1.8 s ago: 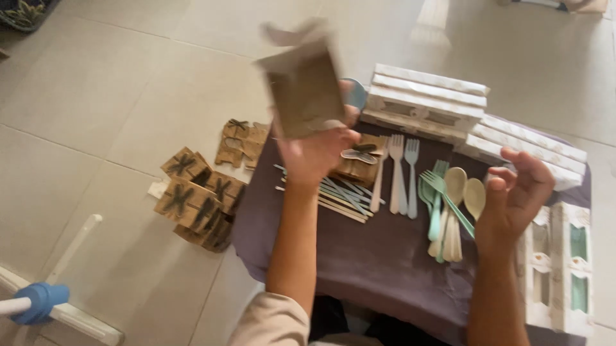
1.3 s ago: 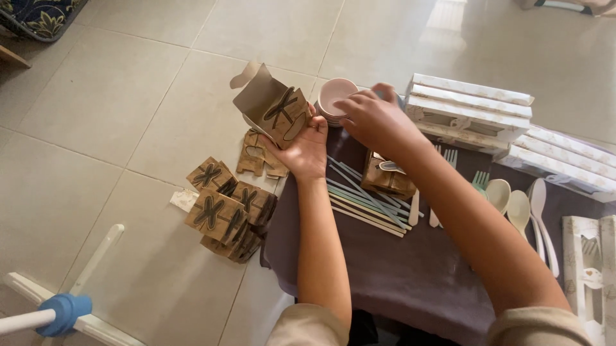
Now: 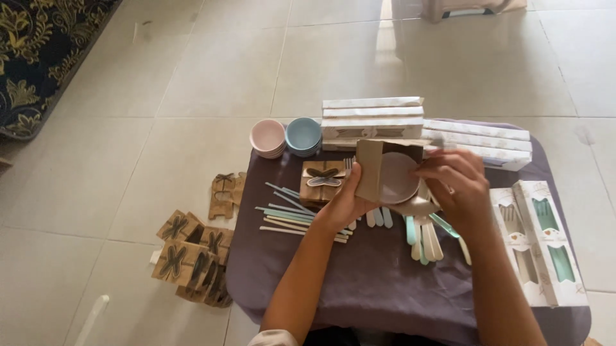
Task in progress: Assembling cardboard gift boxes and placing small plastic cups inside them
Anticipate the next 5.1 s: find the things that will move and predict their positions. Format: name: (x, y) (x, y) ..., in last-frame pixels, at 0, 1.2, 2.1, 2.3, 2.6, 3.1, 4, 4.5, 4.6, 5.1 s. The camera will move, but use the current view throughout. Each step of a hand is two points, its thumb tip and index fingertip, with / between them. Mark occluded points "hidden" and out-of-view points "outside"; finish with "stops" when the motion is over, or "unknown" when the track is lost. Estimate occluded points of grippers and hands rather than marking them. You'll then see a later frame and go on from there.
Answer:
brown cardboard gift box with bow: (390, 175) (387, 162) (385, 162) (394, 165) (396, 176) (398, 159) (401, 174) (398, 170) (395, 170) (392, 171)
small pink plastic cup: (397, 177) (379, 166) hidden hidden hidden hidden hidden hidden hidden hidden
left hand: (355, 161)/(396, 162) (348, 156)/(381, 149) (381, 182)/(364, 142) (382, 191)/(369, 139) (381, 193)/(372, 136) (377, 176)/(358, 132) (397, 201)/(381, 175) (385, 193)/(377, 183) (384, 186)/(376, 178) (387, 192)/(380, 184)
right hand: (419, 172)/(415, 174) (396, 196)/(399, 161) (408, 189)/(403, 183) (411, 177)/(424, 183) (408, 193)/(432, 142) (436, 174)/(443, 152) (405, 183)/(418, 170) (419, 182)/(422, 167) (412, 183)/(407, 170) (420, 184)/(398, 171)

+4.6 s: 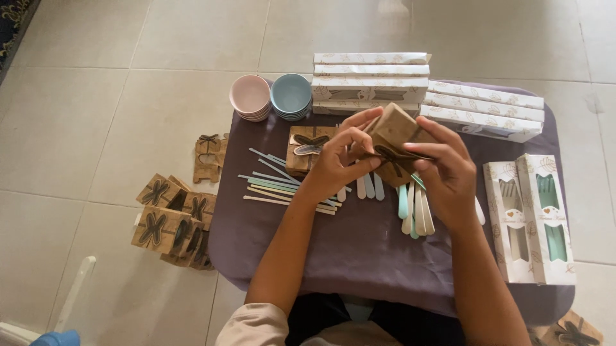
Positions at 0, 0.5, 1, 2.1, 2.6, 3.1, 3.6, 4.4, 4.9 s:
left hand: (382, 162)/(374, 153) (385, 170)/(377, 160) (392, 173)/(393, 160) (378, 146)/(358, 132) (395, 161)/(380, 155) (396, 159)/(387, 155) (394, 158)/(387, 156) (367, 152)/(351, 117) (364, 154)/(371, 109)
right hand: (414, 161)/(410, 145) (423, 163)/(399, 147) (396, 160)/(398, 151) (398, 164)/(404, 157) (400, 157)/(422, 139) (401, 159)/(413, 159) (405, 153)/(411, 157) (372, 188)/(428, 131) (404, 185)/(447, 112)

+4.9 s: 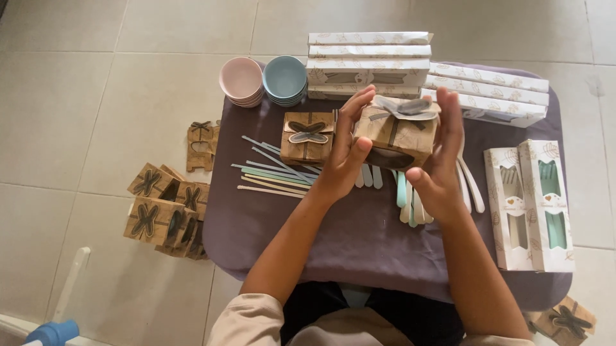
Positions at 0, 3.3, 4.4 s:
brown cardboard gift box with bow: (397, 132) (321, 141) (321, 141)
brown cardboard gift box with bow: (200, 145) (199, 104) (509, 134)
left hand: (366, 142)/(373, 93) (195, 107)/(182, 102) (434, 128)/(415, 70)

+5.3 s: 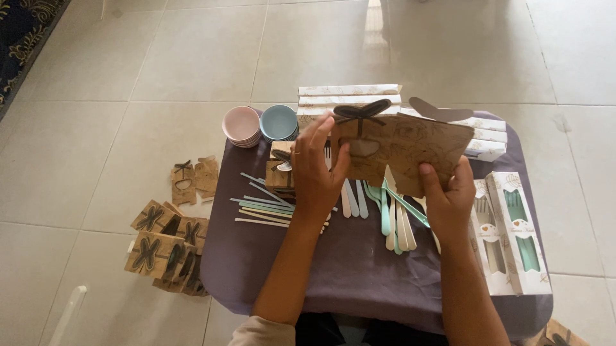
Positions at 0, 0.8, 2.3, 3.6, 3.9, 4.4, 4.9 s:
brown cardboard gift box with bow: (399, 151) (405, 166) (408, 159) (410, 171) (387, 160) (383, 165) (381, 169)
left hand: (348, 145)/(332, 121) (368, 174)/(361, 164) (397, 213)/(360, 129) (403, 200)/(388, 157) (413, 226)/(418, 166) (391, 216)/(389, 157) (377, 178)/(364, 139)
right hand: (424, 163)/(435, 161) (450, 165)/(470, 161) (408, 227)/(474, 133) (455, 191)/(447, 184) (448, 177)/(447, 185) (480, 161)/(483, 161) (408, 179)/(419, 177)

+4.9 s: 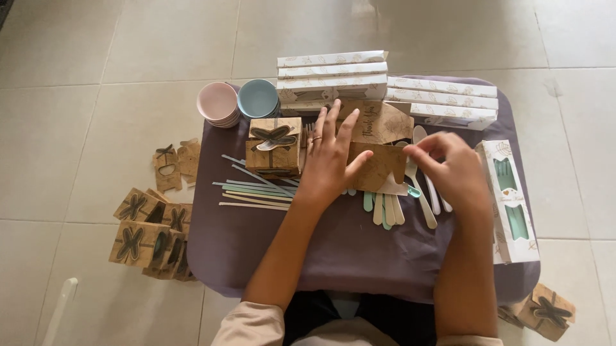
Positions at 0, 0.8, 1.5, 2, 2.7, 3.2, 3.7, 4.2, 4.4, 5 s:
brown cardboard gift box with bow: (375, 144) (395, 168) (396, 147) (400, 155) (390, 152) (404, 127) (380, 131) (407, 132) (420, 129) (393, 128)
left hand: (372, 154)/(357, 112) (387, 196)/(375, 113) (367, 192)/(342, 97) (369, 188)/(347, 97) (368, 198)/(345, 97) (399, 188)/(342, 99) (370, 163)/(305, 94) (373, 159)/(330, 104) (399, 177)/(379, 124) (388, 169)/(377, 126)
right hand: (405, 153)/(416, 151) (422, 189)/(433, 180) (411, 202)/(456, 109) (404, 217)/(473, 112) (426, 193)/(413, 121) (372, 187)/(430, 121) (386, 171)/(406, 130) (388, 172)/(492, 123) (385, 159)/(479, 141) (421, 168)/(452, 128)

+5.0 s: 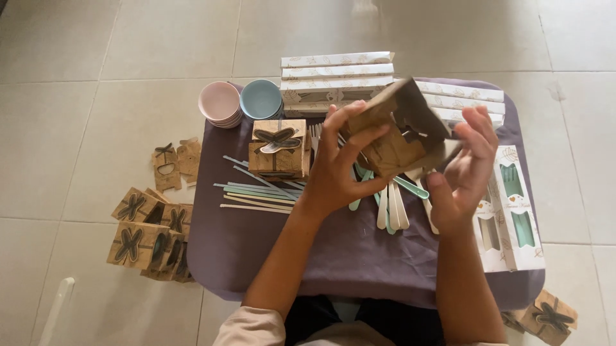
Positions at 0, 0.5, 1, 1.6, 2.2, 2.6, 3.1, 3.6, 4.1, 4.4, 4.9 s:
brown cardboard gift box with bow: (399, 130) (402, 125) (408, 135) (409, 141) (409, 122) (394, 124) (393, 140) (390, 141) (385, 136) (387, 131) (387, 126)
left hand: (393, 171)/(383, 127) (400, 163)/(393, 146) (402, 179)/(383, 145) (403, 193)/(382, 153) (373, 154)/(352, 127) (397, 181)/(332, 110) (398, 182)/(383, 127) (397, 182)/(377, 125) (393, 183)/(365, 122) (395, 179)/(367, 124) (398, 186)/(372, 128)
right hand: (428, 172)/(461, 131) (426, 150)/(455, 137) (426, 163)/(433, 128) (459, 148)/(484, 149) (436, 160)/(430, 133) (395, 172)/(397, 156) (429, 149)/(449, 135) (411, 162)/(407, 134) (417, 174)/(415, 137) (418, 170)/(419, 137) (370, 188)/(412, 122)

